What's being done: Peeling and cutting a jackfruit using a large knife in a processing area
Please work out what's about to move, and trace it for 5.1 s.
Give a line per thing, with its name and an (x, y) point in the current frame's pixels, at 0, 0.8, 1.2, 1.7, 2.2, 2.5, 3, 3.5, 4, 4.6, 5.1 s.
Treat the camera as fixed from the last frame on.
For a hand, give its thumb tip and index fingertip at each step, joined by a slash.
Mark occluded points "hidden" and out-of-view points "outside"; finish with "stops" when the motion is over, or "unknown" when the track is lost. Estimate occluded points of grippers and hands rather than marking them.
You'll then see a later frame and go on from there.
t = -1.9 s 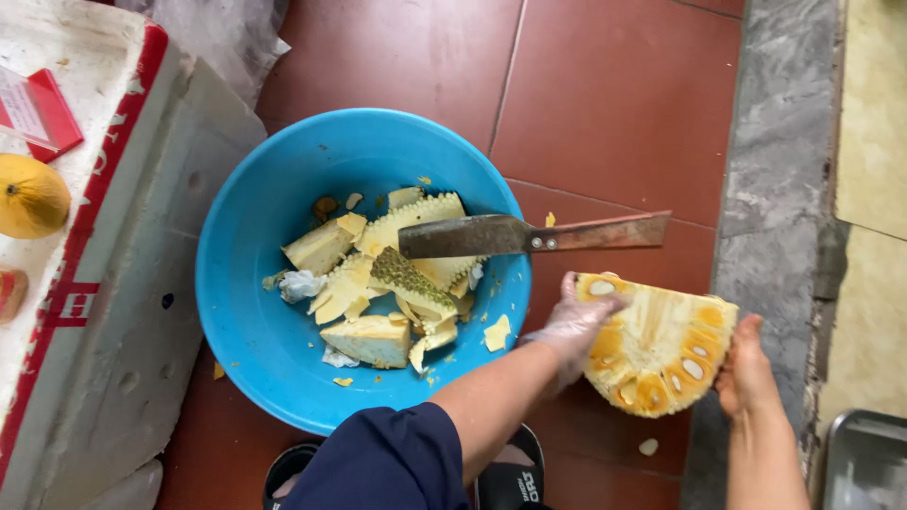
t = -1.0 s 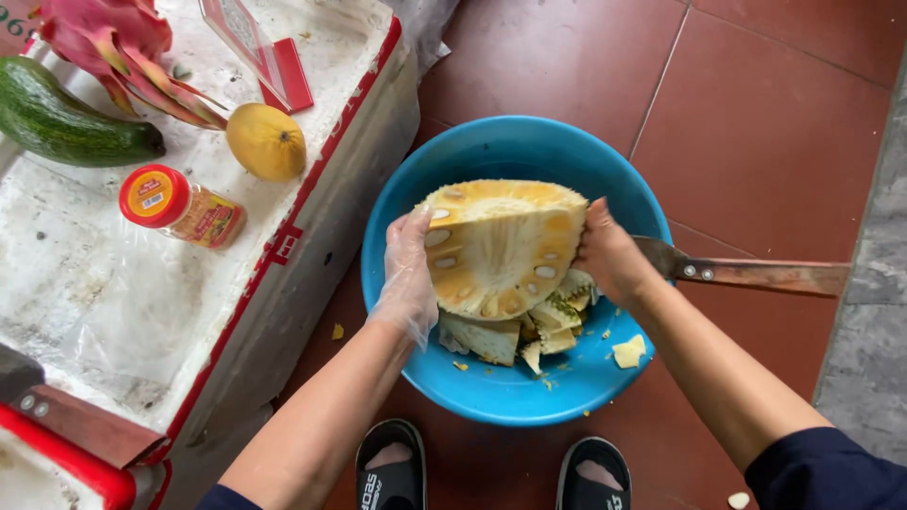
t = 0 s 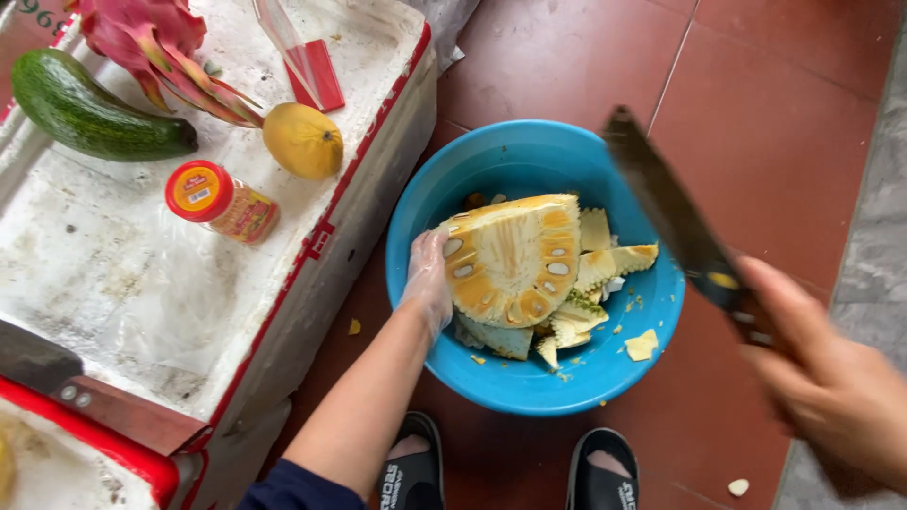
peeled jackfruit chunk: (510, 259) (506, 259) (507, 260) (510, 261) (510, 255) (510, 264) (532, 272) (568, 309) (609, 377) (598, 350) (593, 349)
large wooden-handled knife: (716, 276) (528, 285) (532, 291) (527, 287) (517, 272) (531, 300) (570, 314) (624, 352) (703, 447) (695, 454) (651, 442)
left hand: (440, 228)/(434, 229) (443, 229)/(429, 226) (446, 228)/(439, 224) (476, 258)/(456, 225) (482, 256)/(462, 225) (475, 215)/(433, 219) (527, 264)/(487, 240) (551, 331)/(547, 267) (557, 391)/(603, 346) (562, 400)/(560, 335) (558, 402)/(557, 331)
right hand: (751, 357)/(745, 265) (559, 368)/(547, 303) (567, 382)/(558, 313) (562, 381)/(557, 310) (541, 330)/(528, 273) (543, 360)/(535, 296) (575, 386)/(569, 309) (622, 447)/(618, 363) outside/(691, 444) outside/(652, 437) outside/(638, 436)

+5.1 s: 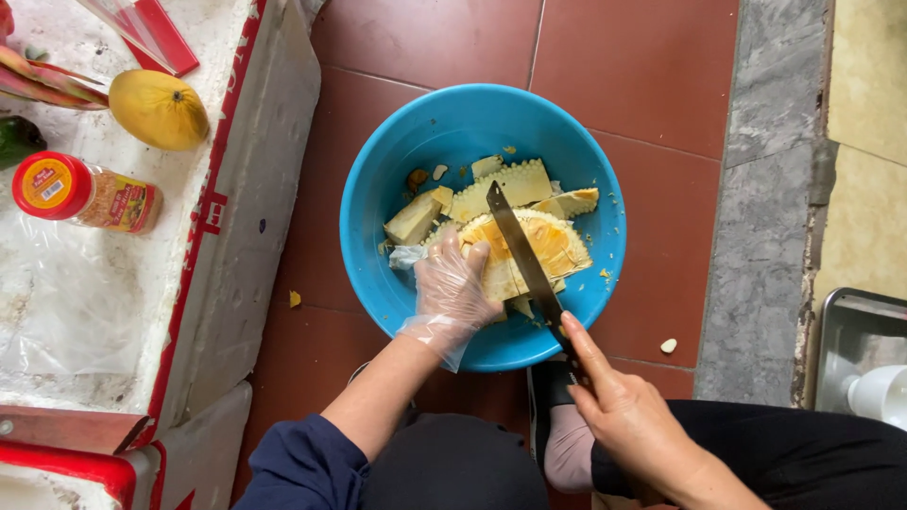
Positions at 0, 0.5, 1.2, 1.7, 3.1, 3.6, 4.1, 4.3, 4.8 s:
peeled jackfruit chunk: (519, 254) (516, 239) (529, 219) (526, 193) (534, 191) (510, 191) (510, 188) (526, 176) (534, 193)
large wooden-handled knife: (547, 302) (510, 267) (542, 271) (546, 258) (540, 245) (543, 251) (544, 254) (548, 242) (530, 260)
left hand: (499, 309)/(483, 246) (504, 294)/(485, 245) (515, 260)/(490, 195) (513, 217)/(487, 149) (504, 214)/(485, 134) (484, 186)/(460, 146) (490, 183)/(459, 130) (521, 184)/(521, 110) (502, 236)/(523, 161)
right hand: (572, 393)/(562, 314) (539, 336)/(522, 276) (557, 332)/(552, 271) (558, 292)/(554, 264) (557, 286)/(537, 229) (573, 298)/(543, 240) (566, 294)/(543, 238) (555, 279)/(547, 217) (531, 292)/(525, 234)

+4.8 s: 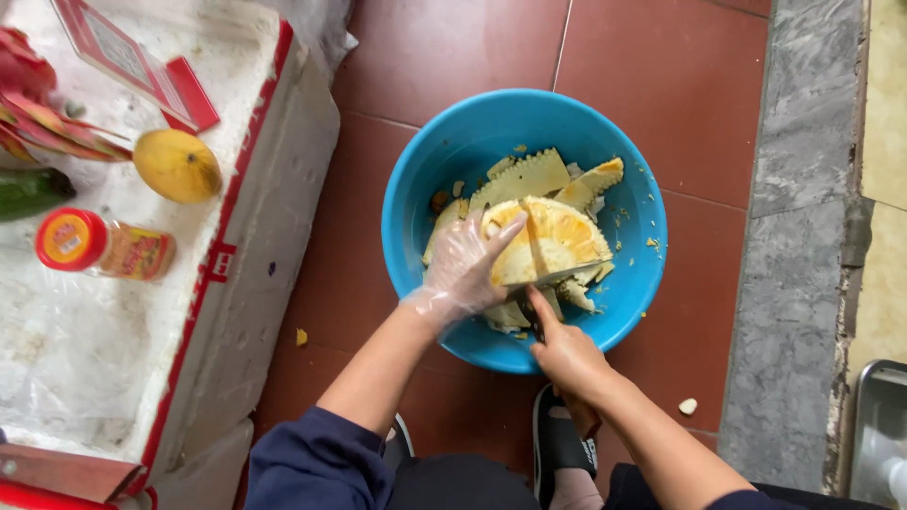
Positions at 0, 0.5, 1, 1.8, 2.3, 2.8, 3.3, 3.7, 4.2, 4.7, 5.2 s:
peeled jackfruit chunk: (539, 245) (535, 251) (510, 240) (505, 231) (505, 246) (504, 245) (505, 244) (502, 250) (498, 250) stops
large wooden-handled knife: (533, 312) (537, 330) (551, 319) (544, 315) (548, 340) (542, 330) (543, 329) (548, 342) stops
left hand: (505, 285)/(527, 213) (503, 291)/(513, 219) (468, 220)/(447, 161) (471, 203)/(460, 185) (475, 202)/(462, 187) (479, 205)/(457, 199) (476, 202)/(456, 200) (478, 202)/(456, 201) (476, 199)/(458, 197) stops
right hand: (533, 345)/(529, 284) (555, 383)/(540, 317) (573, 381)/(560, 312) (576, 380)/(550, 312) (577, 398)/(554, 327) (566, 385)/(549, 322) (564, 379)/(542, 313) (571, 390)/(550, 325) (560, 381)/(541, 313) (583, 398)/(563, 329) (569, 387)/(550, 321)

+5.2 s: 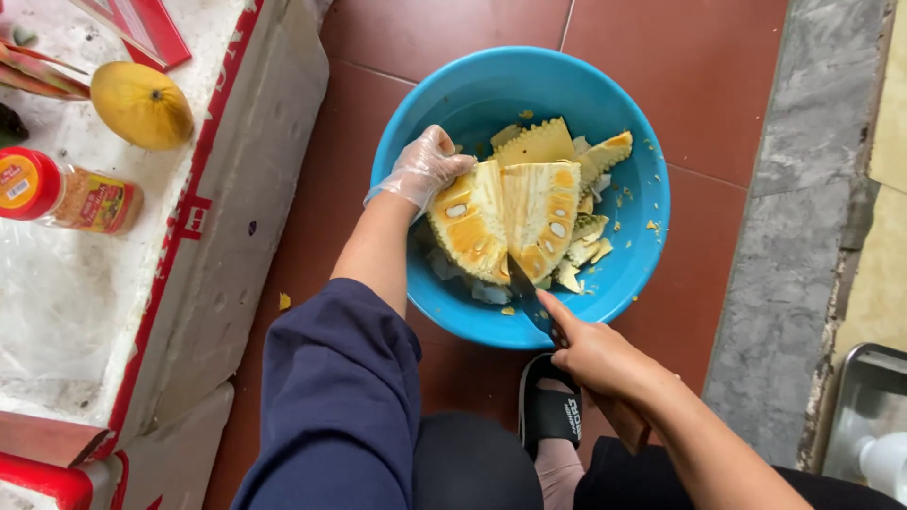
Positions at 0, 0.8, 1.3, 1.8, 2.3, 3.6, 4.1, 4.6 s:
peeled jackfruit chunk: (489, 222) (468, 250) (463, 259) (456, 265) (450, 262) (460, 263) stops
large wooden-handled knife: (537, 312) (541, 311) (536, 308) (527, 307) (549, 325) (707, 279) (642, 236) (606, 257)
left hand: (481, 167)/(455, 157) (489, 193)/(456, 174) (471, 203)/(439, 163) (468, 202)/(427, 170) (462, 201)/(428, 170) (462, 165)/(423, 127) (351, 205)/(372, 222) (359, 251)/(398, 250)
right hand: (562, 362)/(545, 295) (563, 371)/(553, 305) (570, 370)/(548, 305) (574, 366)/(543, 308) (605, 384)/(564, 331) (731, 343)/(709, 267) (651, 255)/(673, 192) (639, 235)/(635, 240)

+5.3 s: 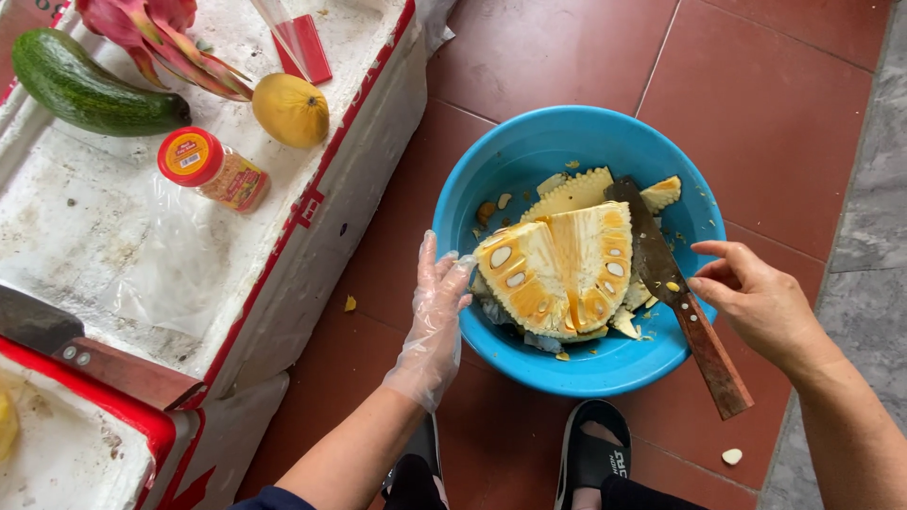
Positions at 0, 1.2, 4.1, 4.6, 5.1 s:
peeled jackfruit chunk: (524, 278) (519, 259) (528, 280) (508, 289) (509, 281)
left hand: (462, 264)/(431, 233) (465, 214)/(484, 225) (460, 202)/(504, 219) (446, 208)/(478, 240) (440, 208)/(492, 229)
right hand: (694, 284)/(689, 253) (591, 268)/(552, 244) (877, 401)/(891, 399) unknown

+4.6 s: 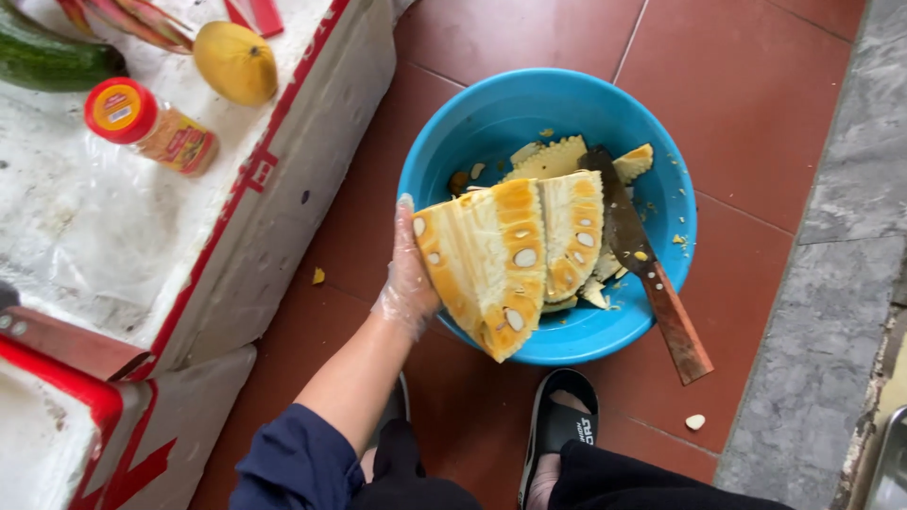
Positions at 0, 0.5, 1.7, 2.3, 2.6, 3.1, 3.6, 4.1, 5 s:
peeled jackfruit chunk: (485, 264) (487, 255) (484, 239) (499, 252) (499, 251) (496, 248) (489, 242) (506, 238) (482, 239)
crumpled white tissue: hidden (855, 409) (501, 235) (512, 273) (602, 264) (657, 210) (682, 199) (569, 207) (543, 208)
left hand: (419, 178)/(456, 213) (414, 178)/(470, 201) (420, 177)/(466, 194) (447, 179)/(495, 200) (428, 191)/(502, 197) (428, 191)/(488, 188) (432, 185)/(485, 187) (473, 194)/(434, 191) (447, 229)/(442, 198)

